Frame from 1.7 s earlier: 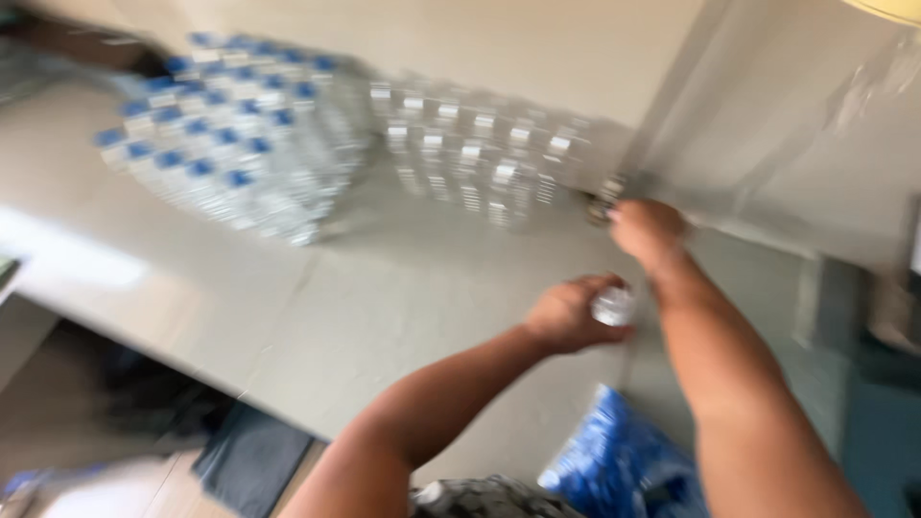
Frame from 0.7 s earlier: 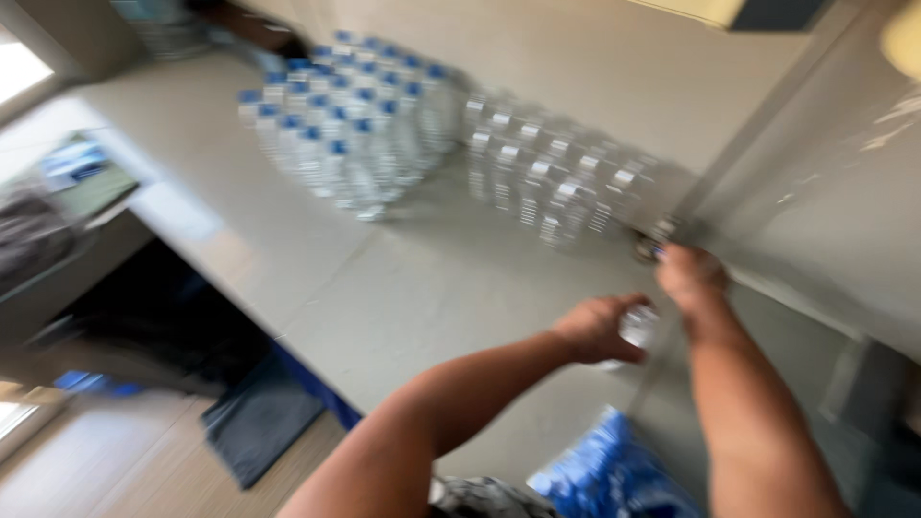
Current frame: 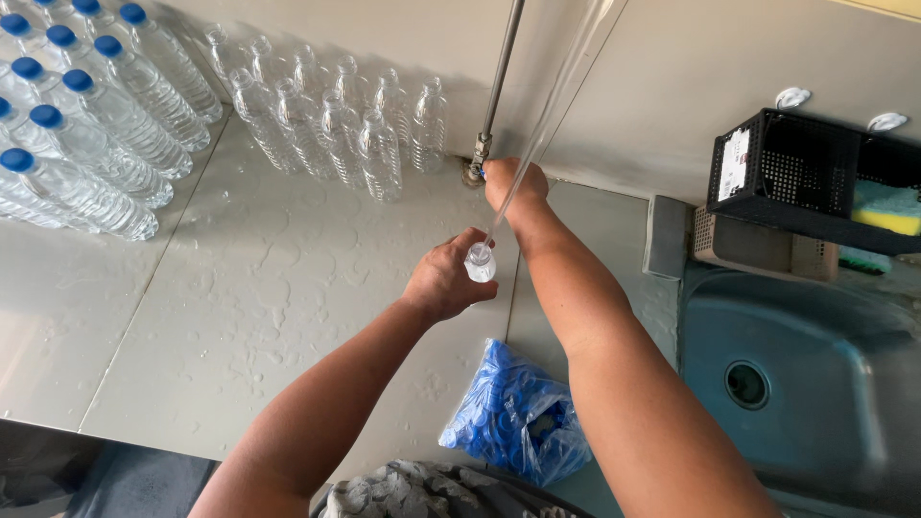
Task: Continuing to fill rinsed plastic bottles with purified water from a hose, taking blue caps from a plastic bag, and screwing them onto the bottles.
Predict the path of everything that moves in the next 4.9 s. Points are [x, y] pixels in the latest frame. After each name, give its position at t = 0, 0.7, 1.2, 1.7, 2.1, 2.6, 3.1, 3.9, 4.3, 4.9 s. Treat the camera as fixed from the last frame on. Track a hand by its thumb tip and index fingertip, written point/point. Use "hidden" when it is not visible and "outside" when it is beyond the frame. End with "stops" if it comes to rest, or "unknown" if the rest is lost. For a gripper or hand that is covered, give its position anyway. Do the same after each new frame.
clear plastic bottle: [479, 265] [454, 262] [474, 272] [485, 270] [474, 267] [475, 263] [475, 264] [473, 263] stops
left hand: [503, 292]/[487, 249] [470, 285]/[461, 234] [485, 295]/[483, 239] [493, 297]/[494, 242] [489, 295]/[482, 245] [489, 291]/[481, 244] [495, 293]/[483, 248] [490, 290]/[481, 246] [491, 289]/[479, 243] [482, 291]/[475, 244]
right hand: [495, 175]/[490, 180] [462, 170]/[464, 177] [492, 179]/[484, 177] [496, 184]/[501, 187] [484, 172]/[488, 178] [497, 179]/[493, 186] [491, 174]/[490, 184] [488, 172]/[483, 177] [487, 184]/[493, 183] [481, 177]/[489, 184]

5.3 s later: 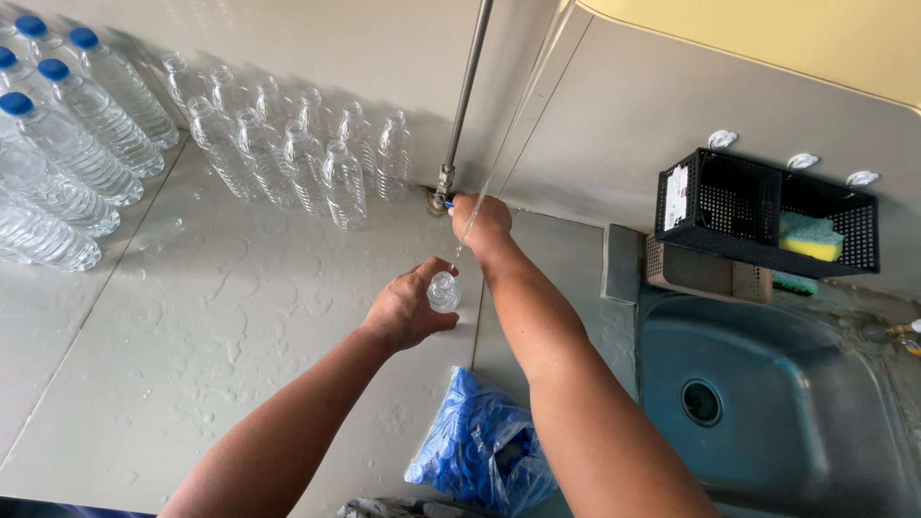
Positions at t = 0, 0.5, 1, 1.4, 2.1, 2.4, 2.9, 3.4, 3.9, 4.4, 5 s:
clear plastic bottle: [443, 295] [443, 302] [453, 293] [430, 316] [408, 334] [431, 318] [434, 322] [438, 324] [440, 323] stops
blue bottle cap: hidden hidden hidden hidden [484, 354] [457, 300] [458, 307] [459, 315] [457, 310] [462, 304] hidden
blue valve lever: [449, 204] [447, 217] [467, 219] stops
left hand: [460, 324]/[450, 278] [449, 326]/[445, 272] [460, 321]/[453, 267] [440, 347]/[441, 295] [422, 369]/[401, 295] [450, 348]/[444, 298] [441, 350]/[443, 310] [436, 359]/[448, 321] [435, 357]/[451, 320] [442, 353]/[453, 314] [454, 348]/[444, 304]
right hand: [458, 209]/[462, 219] [450, 240]/[450, 227] [505, 309]/[502, 292] [521, 462]/[527, 451] [448, 382]/[459, 363] [420, 325]/[414, 295] [430, 319]/[424, 309] [439, 324]/[424, 310] [437, 327]/[429, 304] [420, 302]/[452, 309] [414, 287]/[442, 301]

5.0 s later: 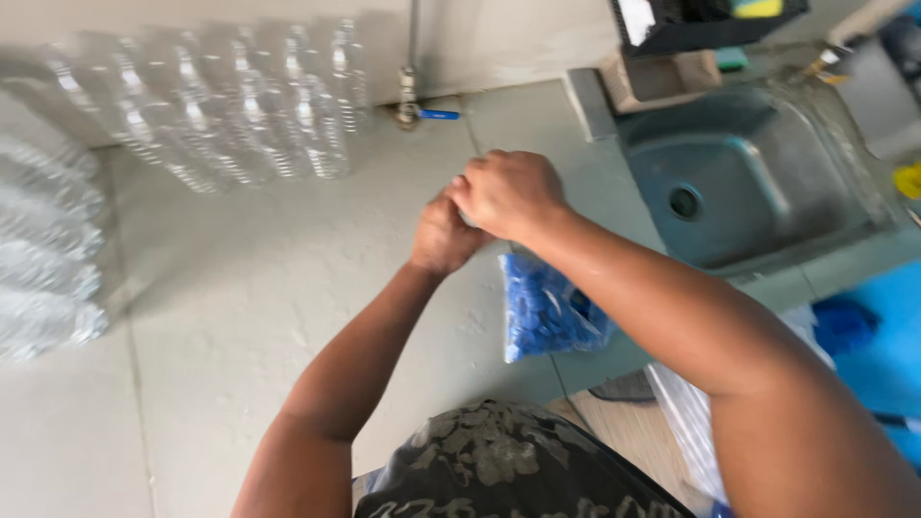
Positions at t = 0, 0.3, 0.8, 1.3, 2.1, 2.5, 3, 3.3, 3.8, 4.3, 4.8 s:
clear plastic bottle: [465, 217] [465, 242] [424, 226] [355, 280] [74, 124] stops
blue bottle cap: hidden hidden hidden [345, 236] [5, 60] stops
clear plastic bottle: [173, 151] [173, 151] [173, 151] [173, 151] [173, 151] [173, 151] [463, 220] [475, 201] stops
left hand: [503, 229]/[474, 195] [398, 204]/[435, 209] [381, 231]/[380, 241] [377, 309]/[314, 255] [95, 128]/outside [196, 106]/[106, 81] [501, 214]/[482, 182] [511, 195]/[490, 166] stops
right hand: [453, 182]/[482, 186] [475, 208]/[504, 212] [448, 174]/[476, 199] [315, 248]/[353, 245] [496, 295]/[502, 298] [506, 288]/[511, 293] [453, 132]/[459, 98] [444, 113]/[444, 122] [446, 104]/[448, 117] stops

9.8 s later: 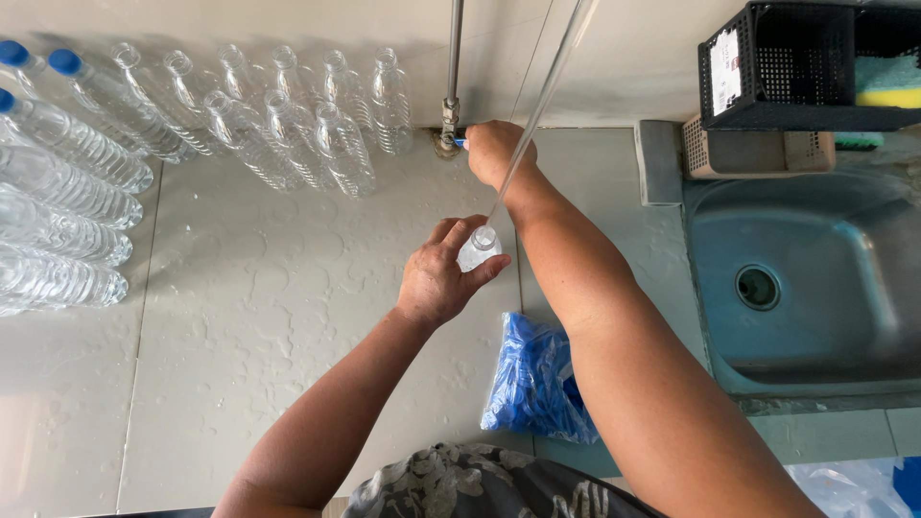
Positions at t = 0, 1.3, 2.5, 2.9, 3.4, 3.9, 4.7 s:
right hand: [475, 142]/[477, 152] [475, 142]/[478, 153] [475, 141]/[477, 154] [476, 142]/[477, 154] [474, 145]/[478, 153] [473, 160]/[477, 150] [474, 145]/[477, 157]

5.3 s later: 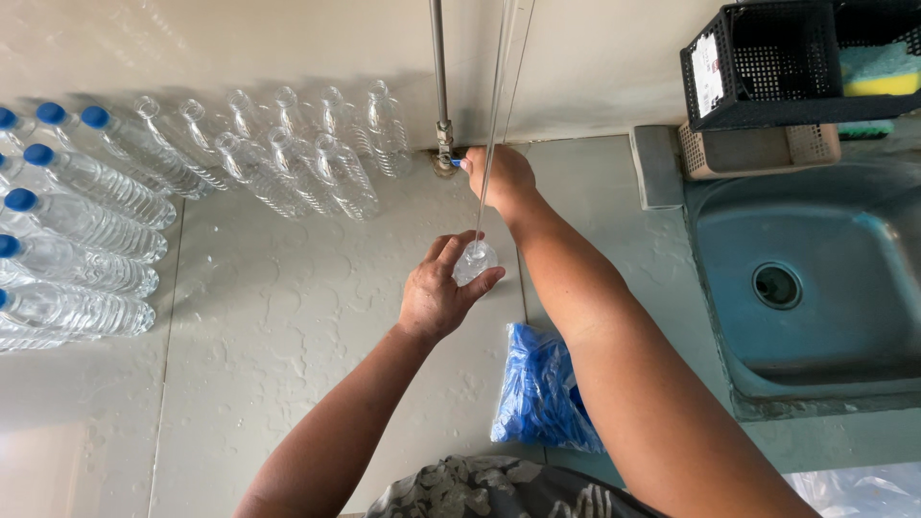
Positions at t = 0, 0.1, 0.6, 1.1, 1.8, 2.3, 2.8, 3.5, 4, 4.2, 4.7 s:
clear plastic bottle: [473, 263] [474, 265] [480, 265] [476, 269] [466, 285] [483, 264] [488, 263] [488, 263] [466, 272] [389, 358] [415, 326]
blue bottle cap: hidden hidden hidden hidden [505, 287] [472, 254] [477, 251] [478, 250] [454, 297] [438, 328] hidden
blue valve lever: [458, 163] [458, 164] [476, 167] stops
left hand: [500, 271]/[478, 236] [499, 273]/[478, 238] [504, 272]/[483, 234] [491, 305]/[452, 249] [493, 322]/[452, 252] [511, 282]/[492, 241] [512, 280]/[495, 236] [511, 284]/[496, 235] [505, 289]/[474, 235] [374, 285]/[443, 277] [382, 330]/[367, 317]
right hand: [472, 163]/[474, 176] [471, 167]/[474, 175] [548, 228]/[551, 204] [583, 381]/[601, 375] [504, 307]/[495, 276] [478, 267]/[468, 252] [476, 264]/[490, 249] [476, 268]/[494, 243] [445, 243]/[475, 249] [400, 317]/[456, 321] [464, 283]/[473, 309]

